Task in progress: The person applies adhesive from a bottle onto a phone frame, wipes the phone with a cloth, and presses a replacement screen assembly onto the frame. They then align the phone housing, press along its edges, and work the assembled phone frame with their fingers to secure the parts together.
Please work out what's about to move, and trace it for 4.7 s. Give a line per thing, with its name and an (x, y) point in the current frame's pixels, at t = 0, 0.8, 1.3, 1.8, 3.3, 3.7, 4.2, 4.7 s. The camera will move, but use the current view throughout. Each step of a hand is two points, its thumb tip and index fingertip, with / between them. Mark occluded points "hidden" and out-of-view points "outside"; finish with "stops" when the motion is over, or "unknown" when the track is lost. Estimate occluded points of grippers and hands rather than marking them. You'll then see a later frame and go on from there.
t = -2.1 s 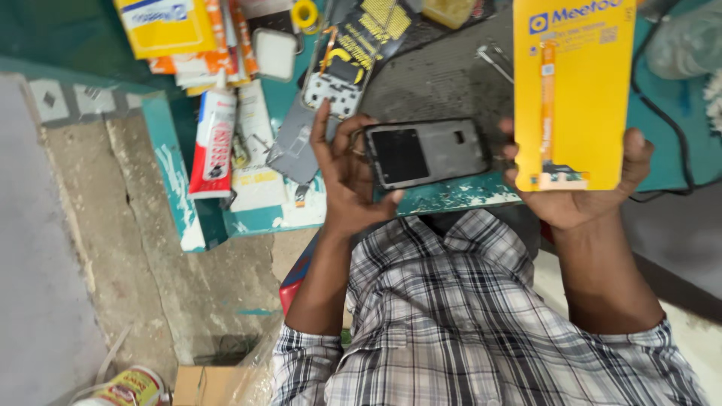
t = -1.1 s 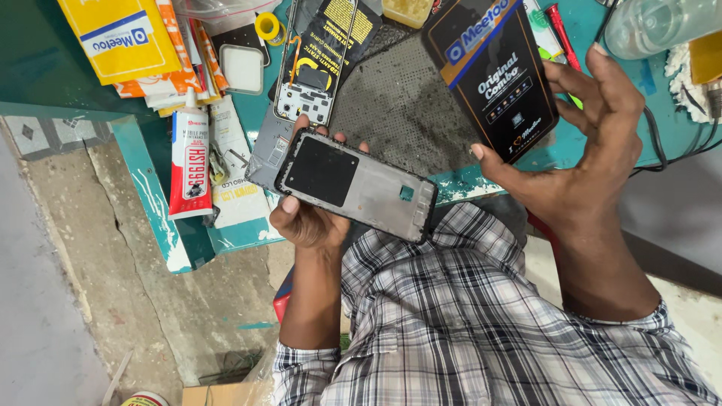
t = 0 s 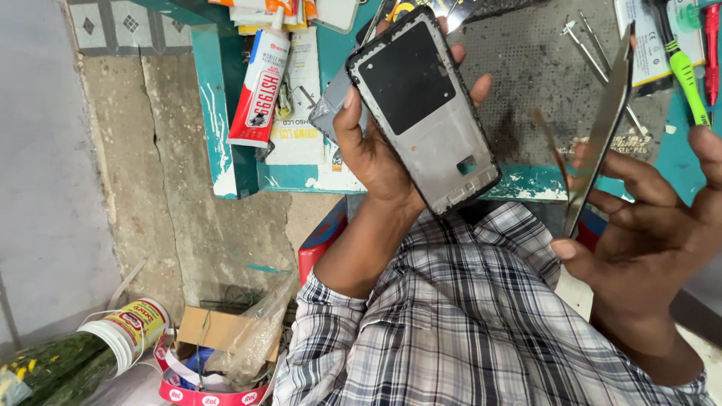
black phone frame: (424, 111) (418, 108) (493, 122) (514, 112) (503, 96) (515, 104) (518, 91) (479, 87)
Meetoo replacement screen: (600, 130) (506, 167) (544, 117) (547, 106) (524, 92) (524, 97) (532, 83) (479, 85)
left hand: (349, 90)/(391, 40) (363, 98)/(360, 45) (492, 96)/(420, 43) (502, 75)/(411, 6) (489, 79)/(437, 24) (504, 87)/(451, 24) (504, 79)/(458, 16) (389, 18)/(458, 3)
right hand: (549, 234)/(659, 165) (506, 247)/(615, 155) (535, 205)/(635, 102) (536, 168)/(610, 61) (526, 175)/(587, 66) (531, 181)/(561, 96) (528, 186)/(541, 115) (558, 156)/(534, 116)

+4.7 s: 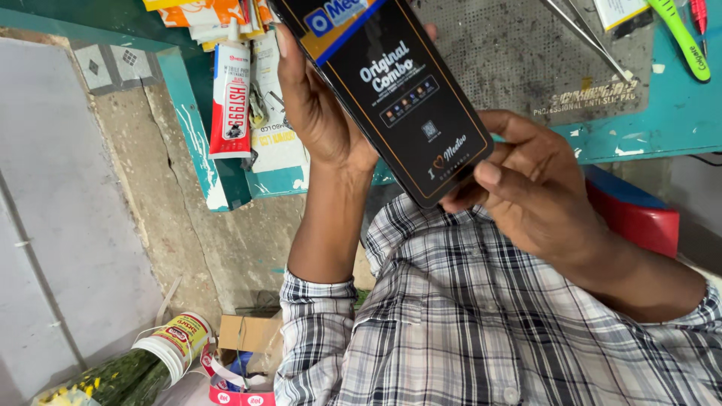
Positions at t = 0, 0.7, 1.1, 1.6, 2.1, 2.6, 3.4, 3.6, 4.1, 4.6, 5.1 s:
black phone frame: (389, 92) (400, 87) (403, 89) (396, 99) (430, 75) (419, 69) (424, 73) (406, 109) (370, 136) (256, 204) (256, 189)
Meetoo replacement screen: (389, 90) (400, 84) (403, 89) (396, 99) (430, 75) (419, 69) (424, 73) (406, 109) (370, 136) (256, 204) (256, 189)
crumpled wiping cloth: (258, 106) (258, 106) (258, 106) (258, 106) (258, 106) (258, 106) (258, 106) (258, 106) (258, 106) (258, 106) (296, 24)
left hand: (275, 33)/(347, 2) (283, 40)/(350, 12) (335, 63)/(336, 39) (334, 72)/(329, 47) (206, 57)/(217, 46) (352, 75)/(347, 42) (376, 88)/(346, 34) (397, 123)/(327, 52) (371, 154)/(294, 99) (264, 214)/(192, 182) (268, 204)/(191, 160)
right hand: (489, 158)/(461, 114) (465, 158)/(453, 124) (468, 169)/(482, 109) (473, 150)/(471, 123) (499, 147)/(492, 127) (503, 133)/(493, 122) (488, 142)/(487, 122) (479, 156)/(481, 127) (447, 174)/(439, 142) (231, 126)/(234, 92) outside

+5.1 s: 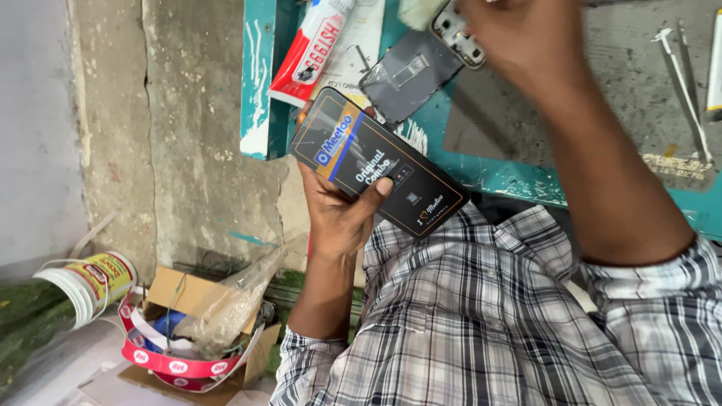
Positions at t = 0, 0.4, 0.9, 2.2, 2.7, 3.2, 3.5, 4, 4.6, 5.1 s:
black phone frame: (379, 162) (453, 161) (528, 191) (501, 155) (496, 147) (463, 111) (491, 111) (500, 109) (484, 111) (464, 108)
Meetoo replacement screen: (379, 162) (453, 161) (528, 191) (501, 155) (496, 147) (463, 111) (491, 111) (500, 109) (477, 105) (459, 102)
crumpled wiping cloth: (420, 11) (612, 132) (610, 117) (559, 155) (565, 192) (630, 116) stops
left hand: (392, 181)/(316, 111) (464, 189)/(396, 84) (532, 226)/(494, 105) (511, 193)/(454, 79) (503, 183)/(437, 69) (469, 140)/(391, 53) (492, 138)/(428, 58) (489, 119)/(465, 51) (462, 102)/(471, 61) (450, 103)/(454, 57)
right hand: outside (617, 109)/(645, 106) (649, 128)/(715, 76) (598, 206)/(589, 171) (599, 236)/(589, 212) (631, 164)/(643, 142) (553, 197)/(573, 173) (586, 193)/(587, 176) (679, 173)/(663, 184) (689, 116)/(636, 115)

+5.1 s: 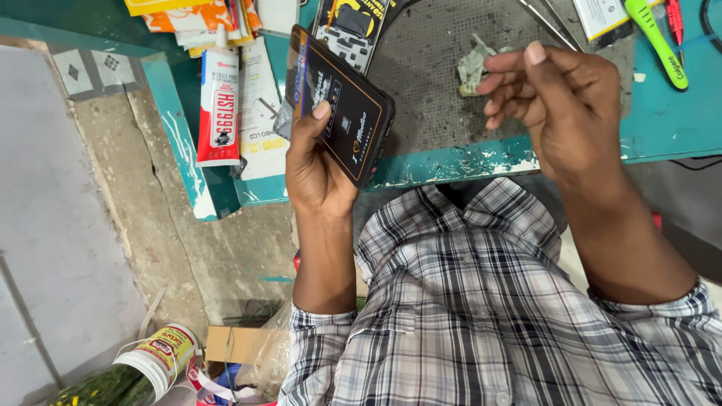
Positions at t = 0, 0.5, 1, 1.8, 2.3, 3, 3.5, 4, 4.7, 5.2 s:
black phone frame: (344, 109) (374, 79) (392, 67) (410, 134) (418, 120) (553, 64) (655, 50) outside (455, 100) (453, 85)
Meetoo replacement screen: (337, 106) (370, 81) (388, 66) (406, 137) (410, 130) (548, 76) hidden hidden hidden hidden
yellow and orange packets: (180, 11) (180, 11) (180, 11) (180, 11) outside outside (317, 32) (460, 80) (447, 96) (462, 86)
left hand: (324, 111)/(322, 70) (382, 95)/(301, 54) (322, 73)/(297, 22) (348, 157)/(337, 123) (344, 166)/(327, 116) outside (265, 115)/(257, 115) (422, 151)/(435, 130) (424, 162)/(359, 89) (419, 145)/(365, 52)
right hand: (533, 52)/(495, 65) (457, 129)/(456, 85) (480, 118)/(467, 92) (486, 146)/(480, 91) (461, 127)/(463, 73) (630, 112)/(675, 90) (662, 110)/outside (664, 171)/(706, 158) (530, 113)/(494, 66) (514, 128)/(503, 4)

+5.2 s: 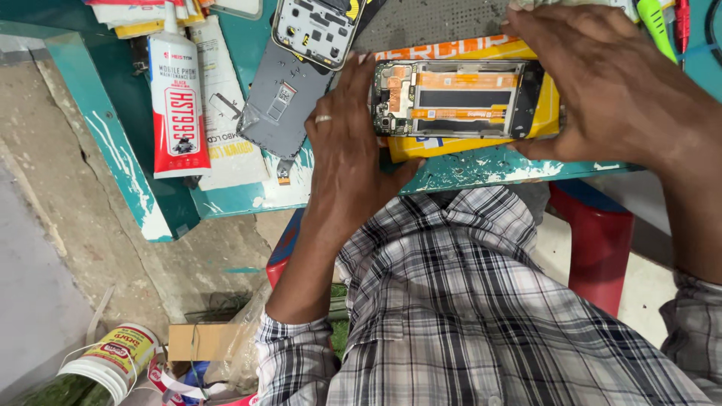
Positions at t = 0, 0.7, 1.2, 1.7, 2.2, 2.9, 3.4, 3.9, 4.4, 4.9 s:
black phone frame: (457, 99) (457, 103) (448, 103) (447, 119) (454, 118) stops
yellow and orange packets: (465, 99) (457, 104) (452, 102) (452, 119) (458, 116) stops
left hand: (418, 164)/(365, 65) (405, 156)/(394, 28) (390, 157)/(385, 46) (406, 180)/(371, 81) (405, 165)/(360, 97) (401, 161)/(364, 96) (398, 156)/(364, 92) (396, 154)/(361, 89) (393, 164)/(357, 102) (435, 184)/(431, 162)
right hand: (521, 151)/(524, 16) (502, 158)/(515, 38) (527, 153)/(561, 29) (550, 53)/(547, 39) (429, 148)/(412, 128) (430, 153)/(422, 132) (434, 147)/(414, 135) (423, 141)/(406, 122) (431, 148)/(409, 138) (526, 180)/(530, 159)

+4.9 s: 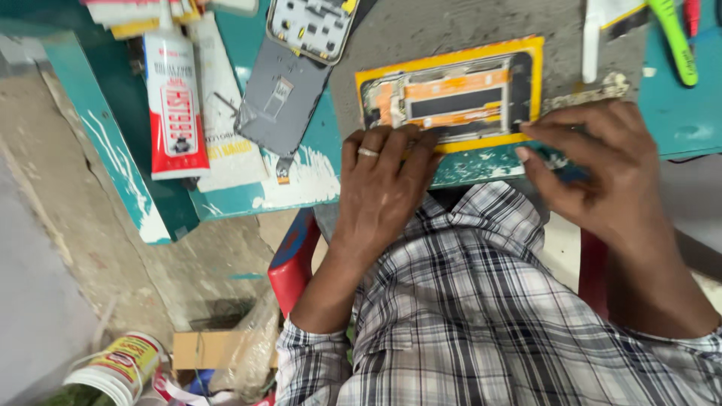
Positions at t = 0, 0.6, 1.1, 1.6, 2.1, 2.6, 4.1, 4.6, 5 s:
red and white adhesive tube: (174, 104) (174, 104) (108, 159) (402, 195) (429, 207) (517, 155) (553, 154) (564, 150) (599, 144)
small white tube cap: (166, 16) (166, 16) outside (310, 173) (335, 194) (181, 109) hidden hidden hidden
left hand: (436, 161)/(431, 136) (274, 126)/(237, 107) (186, 165)/(91, 154) (303, 200)/(316, 135) (317, 201)/(334, 167) (203, 104)/(192, 99) (440, 172)/(440, 164) stops
right hand: (531, 153)/(535, 129) (596, 93)/(622, 67) (579, 203)/(612, 147) (458, 220)/(447, 182) (491, 225)/(492, 192) (563, 186)/(576, 156) (631, 166)/(614, 149) (630, 195)/(623, 154) (633, 180)/(626, 144)

